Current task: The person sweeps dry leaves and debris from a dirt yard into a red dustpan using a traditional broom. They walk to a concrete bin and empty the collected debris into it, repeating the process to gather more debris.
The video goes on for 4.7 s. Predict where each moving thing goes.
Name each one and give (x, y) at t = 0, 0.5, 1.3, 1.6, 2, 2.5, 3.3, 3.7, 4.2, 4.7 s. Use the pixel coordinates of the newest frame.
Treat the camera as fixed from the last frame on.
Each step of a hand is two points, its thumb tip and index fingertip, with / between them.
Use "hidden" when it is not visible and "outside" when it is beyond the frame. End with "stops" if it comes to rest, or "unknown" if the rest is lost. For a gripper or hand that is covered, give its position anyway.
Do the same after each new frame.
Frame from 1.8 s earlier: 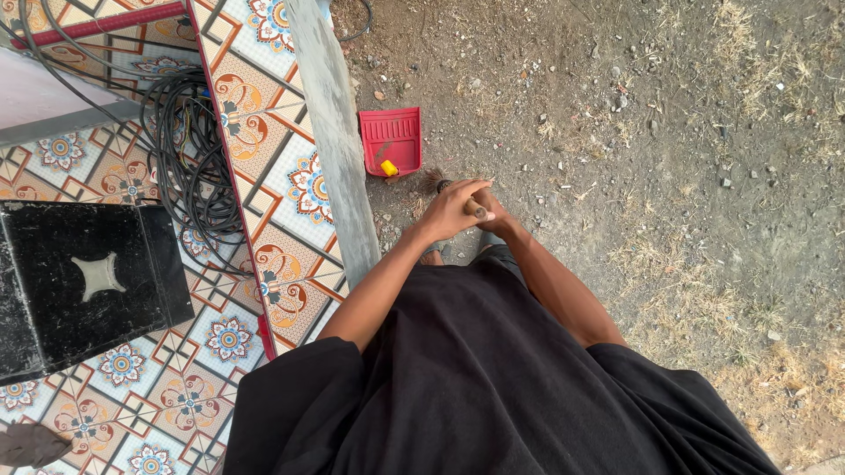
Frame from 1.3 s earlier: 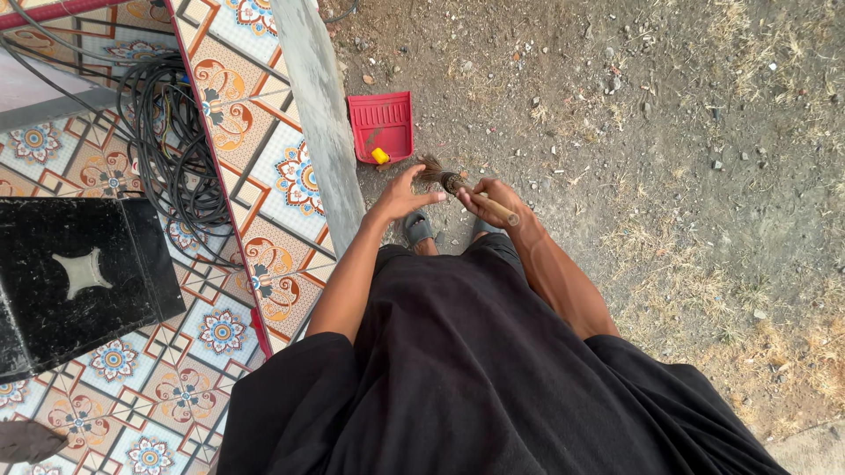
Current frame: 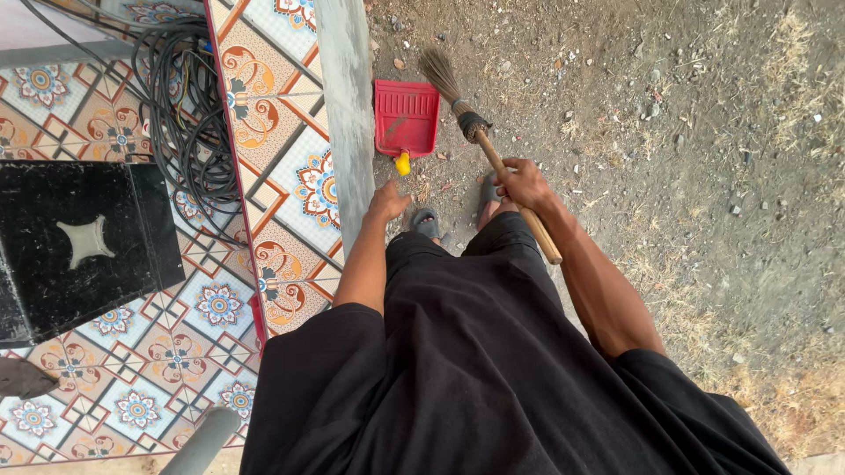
stick broom with wooden handle: (483, 140) (496, 38) (523, 39) (520, 1) (509, 50) outside (544, 6) outside (555, 4) outside
red dustpan with yellow handle: (405, 120) (400, 111) (412, 97) (413, 101) (410, 106) (411, 101) (434, 76) (434, 77) (435, 77) (459, 44)
left hand: (412, 196)/(393, 180) (413, 162)/(392, 165) (420, 135)/(409, 141) (418, 132)/(407, 143) (420, 139)/(408, 147) (419, 123)/(409, 133) (429, 100)/(420, 103) (430, 105)/(418, 109) (427, 111)/(416, 112) (437, 65)/(425, 67)
right hand: (503, 171)/(502, 159) (538, 70)/(530, 51) (582, 34)/(558, 33) (575, 19)/(556, 12) (568, 46)/(545, 48) outside (592, 19)/(573, 17) outside (617, 2)/(597, 4) outside

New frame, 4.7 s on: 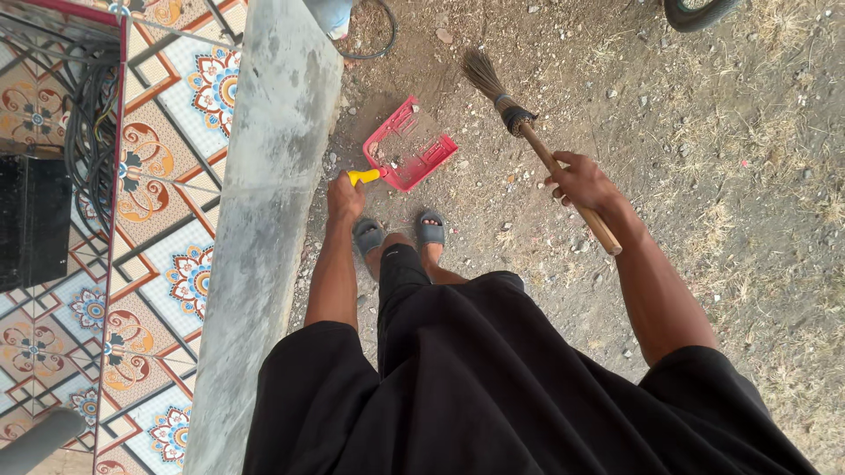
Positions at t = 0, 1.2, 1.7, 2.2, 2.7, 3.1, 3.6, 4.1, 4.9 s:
stick broom with wooden handle: (528, 132) (543, 52) (528, 50) outside outside outside outside outside outside
red dustpan with yellow handle: (408, 146) (429, 44) (431, 44) outside outside outside outside outside outside
left hand: (360, 181)/(349, 178) (391, 83)/(379, 78) (390, 82)/(379, 79) (381, 34)/(370, 33) outside outside outside outside outside
right hand: (553, 169)/(549, 162) (589, 86)/(581, 87) (563, 84)/(553, 89) outside outside outside outside outside outside

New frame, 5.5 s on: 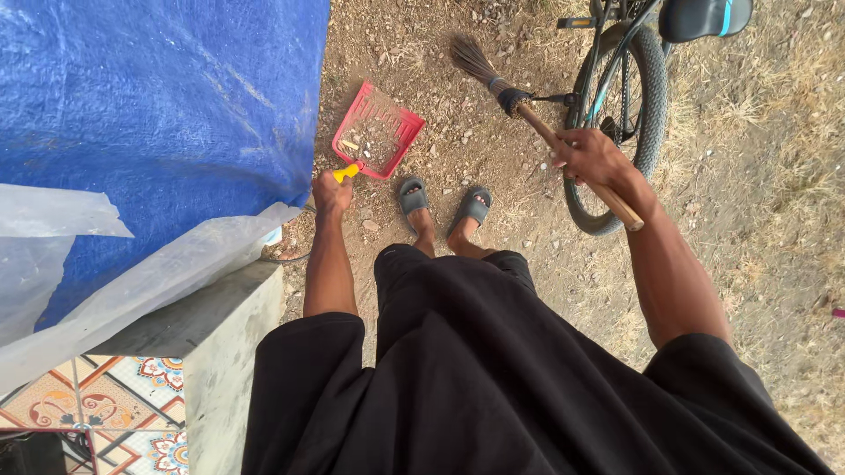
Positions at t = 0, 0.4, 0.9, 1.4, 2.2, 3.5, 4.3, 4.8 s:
stick broom with wooden handle: (526, 112) (493, 153) (521, 142) (472, 174) (479, 173) (526, 48) outside outside
red dustpan with yellow handle: (376, 133) (396, 130) (393, 131) (379, 139) (378, 139) (395, 51) outside outside
left hand: (348, 175)/(333, 171) (367, 173)/(356, 167) (350, 169)/(339, 162) (346, 180)/(334, 173) (342, 185)/(329, 178) (360, 110)/(342, 105) (369, 23)/(355, 18) (368, 41)/(348, 37)
right hand: (558, 148)/(554, 149) (515, 186)/(509, 184) (552, 189)/(546, 175) (522, 215)/(513, 192) (522, 211)/(518, 193) (560, 88)/(555, 77) outside outside

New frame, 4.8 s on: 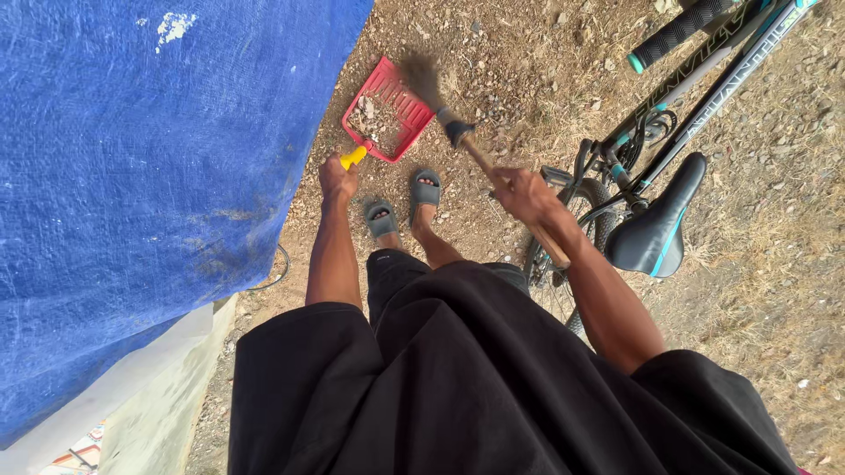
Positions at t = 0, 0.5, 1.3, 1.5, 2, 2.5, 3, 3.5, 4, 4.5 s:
stick broom with wooden handle: (470, 144) (524, 128) (495, 164) (484, 192) (460, 156) (469, 182) (478, 185) (476, 177) (479, 202) (482, 306)
red dustpan with yellow handle: (388, 112) (401, 124) (402, 127) (399, 127) (390, 131) (388, 130) (382, 139) (379, 149) (380, 164) (393, 223)
left hand: (354, 165)/(338, 155) (357, 165)/(345, 153) (362, 174)/(349, 162) (357, 175)/(345, 165) (352, 181)/(338, 171) (352, 183)/(338, 174) (348, 189)/(333, 178) (343, 197)/(332, 188) (339, 208)/(327, 199) (342, 245)/(330, 234)
right hand: (500, 181)/(493, 171) (543, 178)/(539, 165) (521, 203)/(516, 192) (526, 234)/(525, 216) (485, 197)/(481, 195) (516, 227)/(511, 205) (526, 224)/(522, 203) (518, 218)/(516, 198) (514, 244)/(514, 223) (507, 357)/(506, 328)

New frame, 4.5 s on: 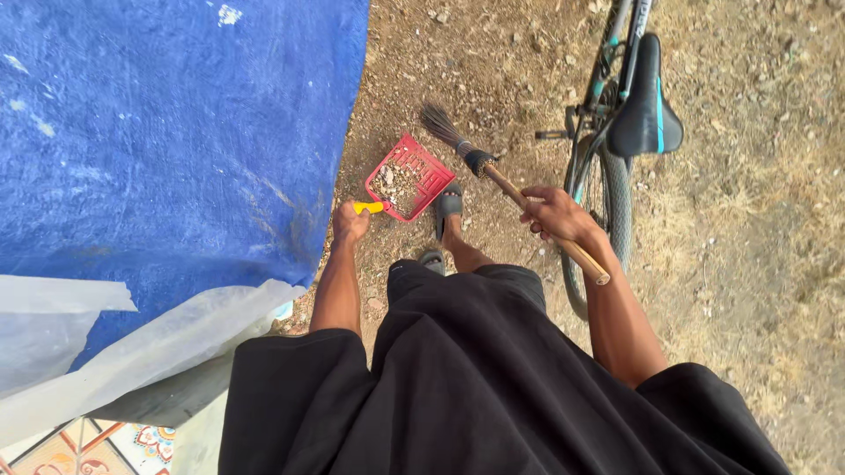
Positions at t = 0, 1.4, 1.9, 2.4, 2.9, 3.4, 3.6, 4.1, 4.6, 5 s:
stick broom with wooden handle: (491, 172) outside outside outside outside outside outside outside outside outside
red dustpan with yellow handle: (408, 179) (618, 406) (731, 388) (844, 325) outside outside outside outside outside outside
left hand: (368, 208)/(356, 203) (597, 369)/(594, 357) (701, 350)/(696, 335) (831, 301)/(819, 290) outside outside outside outside outside outside
right hand: (528, 207)/(523, 194) outside outside outside outside outside outside outside outside outside

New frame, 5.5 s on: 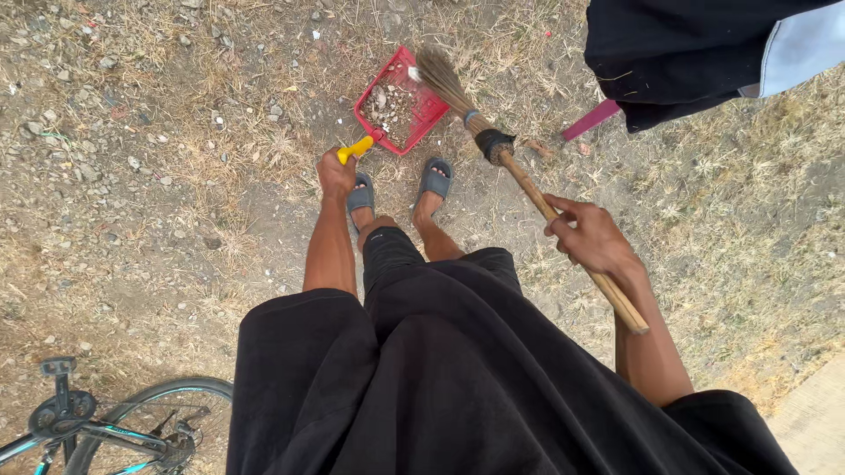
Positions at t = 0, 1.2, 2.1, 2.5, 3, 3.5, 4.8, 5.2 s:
stick broom with wooden handle: (508, 161) (414, 143) (297, 69) (269, 118) (243, 77) (238, 167) (132, 119) (159, 170)
red dustpan with yellow handle: (403, 103) (315, 105) (237, 109) (226, 120) (209, 132) (220, 167) (204, 201) (205, 193)
left hand: (353, 157)/(346, 153) (287, 139)/(279, 139) (222, 162)/(216, 165) (224, 167)/(216, 170) (206, 201)/(199, 197) (223, 217)/(215, 216) (234, 257)/(228, 258) (243, 245)/(239, 249)
right hand: (552, 226)/(546, 198) (466, 207)/(464, 182) (345, 106)/(348, 85) (323, 141)/(323, 125) (290, 108)/(294, 86) (280, 184)/(284, 165) (159, 121)/(177, 116) (179, 142)/(186, 131)

